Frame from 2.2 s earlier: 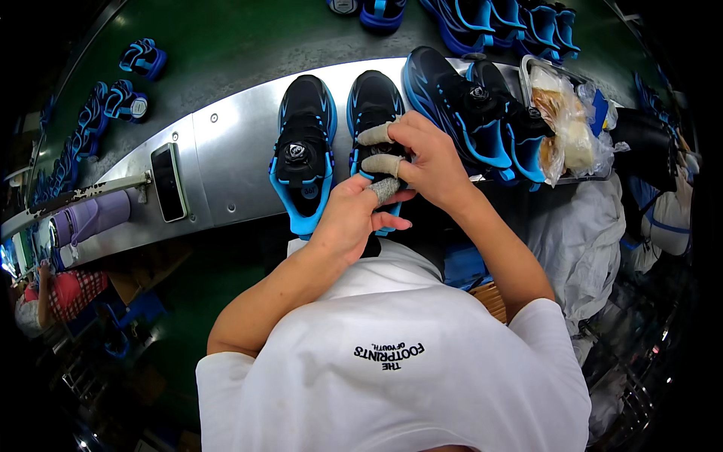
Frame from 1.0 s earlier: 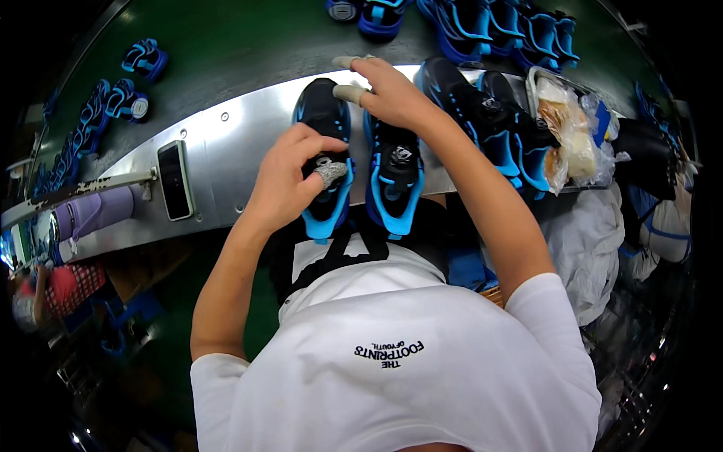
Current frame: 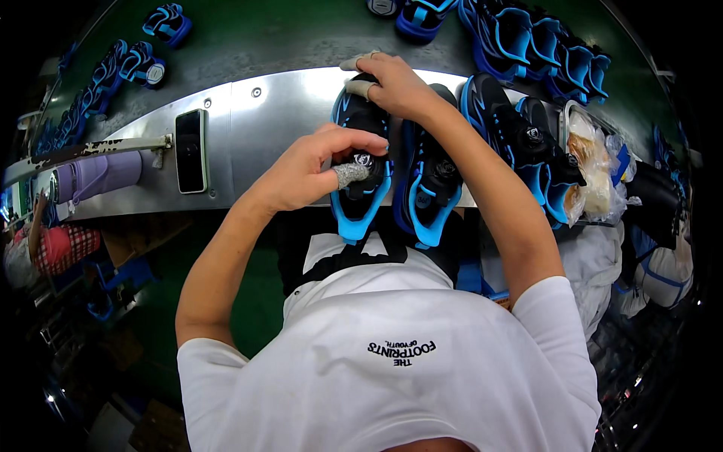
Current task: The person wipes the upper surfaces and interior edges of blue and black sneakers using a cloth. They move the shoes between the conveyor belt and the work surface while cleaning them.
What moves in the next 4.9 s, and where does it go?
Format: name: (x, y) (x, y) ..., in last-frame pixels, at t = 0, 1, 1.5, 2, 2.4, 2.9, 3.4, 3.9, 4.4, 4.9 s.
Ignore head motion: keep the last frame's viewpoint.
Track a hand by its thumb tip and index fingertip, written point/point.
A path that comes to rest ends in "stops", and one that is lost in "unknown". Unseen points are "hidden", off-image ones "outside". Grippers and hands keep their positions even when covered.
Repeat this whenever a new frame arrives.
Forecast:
black and blue sneaker, left foot: (360, 158) (357, 159) (363, 164) (373, 159) (263, 93) (175, 37) stops
black and blue sneaker, right foot: (432, 167) (432, 167) (432, 167) (432, 168) (321, 82) (210, 25) stops
black and blue sneaker, left foot: (383, 7) (383, 7) (383, 7) (383, 7) (383, 7) (383, 7) (344, 121) (351, 147) stops
black and blue sneaker, right foot: (423, 18) (423, 18) (423, 18) (423, 18) (423, 18) outside (411, 133) (408, 147) stops
left hand: (360, 171)/(375, 139) (343, 188)/(364, 181) (346, 186)/(370, 186) (413, 224)/(417, 203) (289, 71)/(282, 84) outside (347, 197)/(345, 179) (338, 138)/(356, 105) (342, 188)/(365, 158) (369, 190)/(375, 136)
right hand: (353, 85)/(345, 65) (359, 173)/(346, 144) (383, 151)/(370, 117) (432, 180)/(427, 152) (456, 118)/(450, 95) (383, 18)/outside (408, 220)/(392, 193) (421, 153)/(415, 115) (429, 189)/(405, 168) (392, 203)/(396, 164)

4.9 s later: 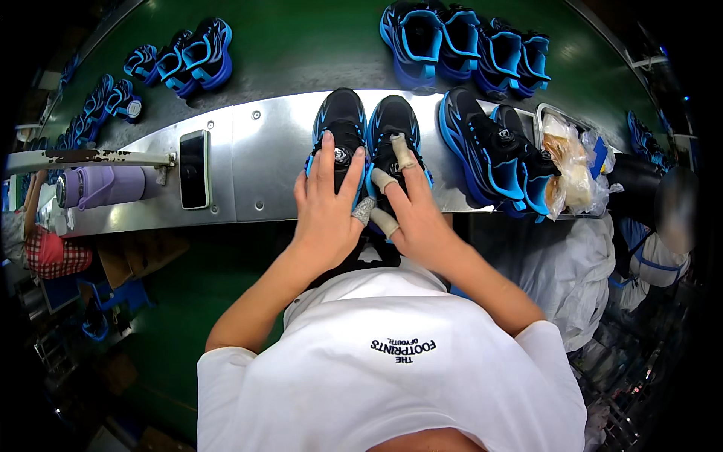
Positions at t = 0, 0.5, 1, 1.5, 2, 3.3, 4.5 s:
black and blue sneaker, right foot: (394, 164) (398, 168) (400, 164) (405, 171) (405, 167) (418, 164) (430, 160)
left hand: (355, 204)/(358, 151) (344, 168)/(358, 154) (352, 163)/(358, 145) (344, 160)/(355, 129) (342, 166)/(356, 132) (405, 222)/(412, 217) (407, 203)/(416, 201)
right hand: (377, 214)/(378, 176) (401, 181)/(390, 161) (395, 170)/(394, 154) (408, 173)/(395, 149) (396, 180)/(387, 144) (407, 185)/(398, 149) (411, 192)/(399, 160)

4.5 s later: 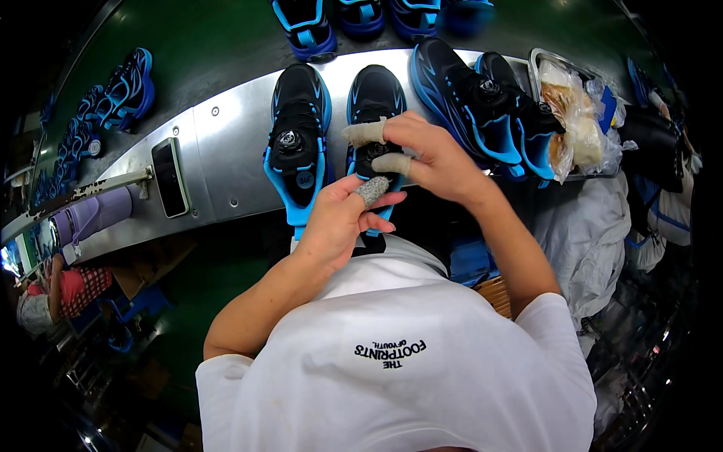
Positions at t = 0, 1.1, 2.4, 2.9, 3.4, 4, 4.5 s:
black and blue sneaker, left foot: (297, 147) (297, 147) (297, 147) (297, 147) (310, 143) (312, 142) (319, 142)
left hand: (377, 186)/(390, 181) (383, 160)/(366, 150) (371, 164)/(381, 138) (382, 195)/(394, 182) (308, 152)/(316, 132) (310, 150)/(312, 115) (312, 144)/(311, 112)
right hand: (378, 174)/(357, 140) (364, 179)/(373, 117) (387, 172)/(382, 113) (389, 157)/(380, 116) (386, 157)/(372, 114) (388, 138)/(379, 113) (374, 117)/(363, 97)

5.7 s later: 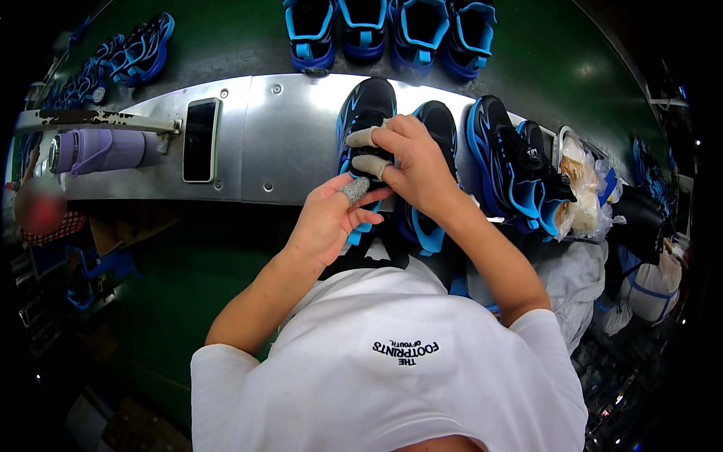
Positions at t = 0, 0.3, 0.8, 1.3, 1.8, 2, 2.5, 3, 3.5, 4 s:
black and blue sneaker, left foot: (365, 156) (364, 154) (366, 156) (365, 156) (365, 158) (366, 159) (372, 144) (297, 80) (233, 10) (233, 10)
black and blue sneaker, right foot: (430, 175) (430, 175) (430, 175) (430, 175) (430, 175) (430, 175) (434, 181) (358, 90) (279, 8) (279, 8)
black and blue sneaker, left foot: (310, 33) (310, 33) (310, 33) (310, 33) (310, 33) (310, 33) (273, 29) (385, 18) (367, 76) (331, 145)
black and blue sneaker, right foot: (364, 28) (364, 28) (364, 28) (364, 28) (364, 28) (364, 28) (323, 7) (435, 24) (420, 92) (387, 148)
black and blue sneaker, left foot: (419, 35) (419, 35) (419, 35) (419, 35) (419, 35) (419, 35) (419, 35) (485, 37) (501, 44) (501, 44)
black and blue sneaker, right foot: (470, 38) (470, 38) (470, 38) (470, 38) (470, 38) (470, 38) (470, 38) (525, 49) (537, 55) (537, 55)
left hand: (358, 182)/(372, 172) (361, 183)/(375, 173) (350, 154)/(344, 147) (355, 169)/(357, 143) (354, 166)/(367, 142) (350, 163)/(376, 153) (385, 253)/(426, 221) (334, 134)/(328, 113) (312, 60)/(306, 25) (331, 142)/(346, 108)
right hand: (365, 163)/(350, 139) (365, 168)/(350, 135) (357, 185)/(367, 124) (361, 182)/(362, 128) (404, 152)/(392, 122) (405, 151)/(392, 124) (274, 43)/(299, 13) (403, 39)/(424, 23) (394, 91)/(412, 86) (408, 151)/(404, 122)

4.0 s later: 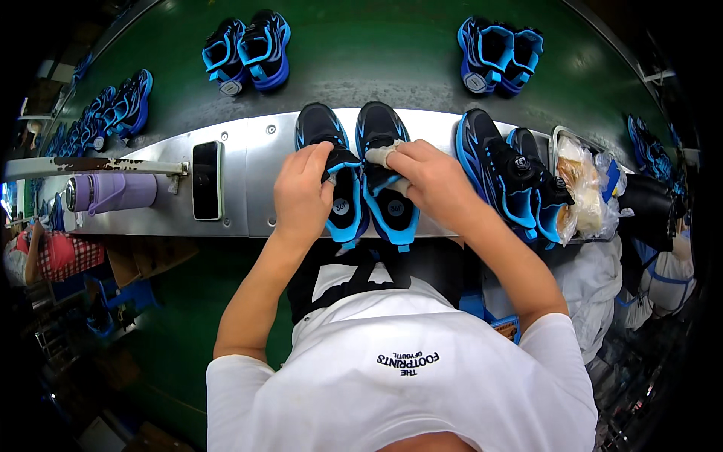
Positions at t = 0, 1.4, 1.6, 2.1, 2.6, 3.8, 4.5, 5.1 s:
black and blue sneaker, right foot: (387, 173) (395, 178) (399, 182) (399, 181) (395, 185) (405, 188) stops
left hand: (321, 177)/(330, 144) (368, 205)/(356, 160) (368, 202)/(354, 159) (371, 220)/(355, 161) (337, 178)/(349, 166) (334, 182)/(348, 156) (342, 186)/(353, 154) (390, 417)/(449, 366)
right hand: (394, 179)/(386, 151) (404, 179)/(393, 153) (403, 213)/(387, 183) (398, 217)/(385, 203) (397, 195)/(383, 179) (393, 203)/(380, 185) (401, 201)/(392, 170) (404, 201)/(390, 167)

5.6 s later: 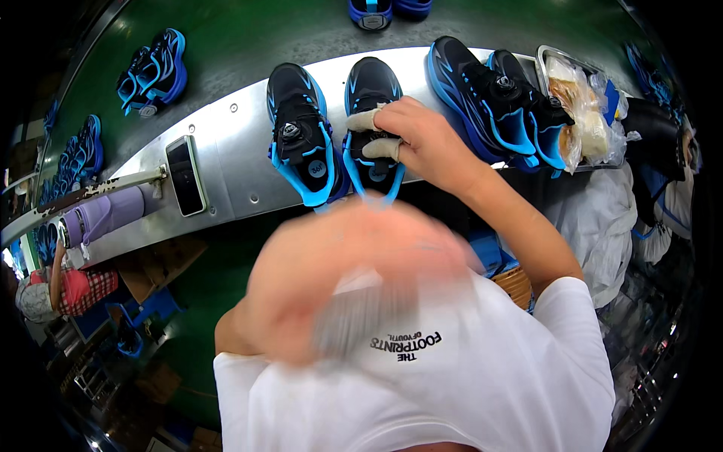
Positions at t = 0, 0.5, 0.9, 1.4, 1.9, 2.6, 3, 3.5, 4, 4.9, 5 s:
left hand: (395, 269)/(428, 239) (376, 173)/(389, 161) (377, 175)/(388, 161) (376, 172)/(388, 161) (372, 182)/(388, 183) (306, 144)/(297, 107) (302, 145)/(294, 106) (307, 150)/(304, 113) (300, 145)/(304, 106) (290, 139)/(287, 137) (302, 140)/(293, 133)
right hand: (373, 157)/(351, 124) (379, 150)/(357, 116) (376, 160)/(351, 132) (372, 157)/(348, 119) (379, 136)/(372, 99) (303, 73)/(297, 59) (305, 78)/(298, 66) (309, 82)/(301, 72) (312, 85)/(302, 75) (313, 158)/(294, 114) (313, 168)/(294, 122)

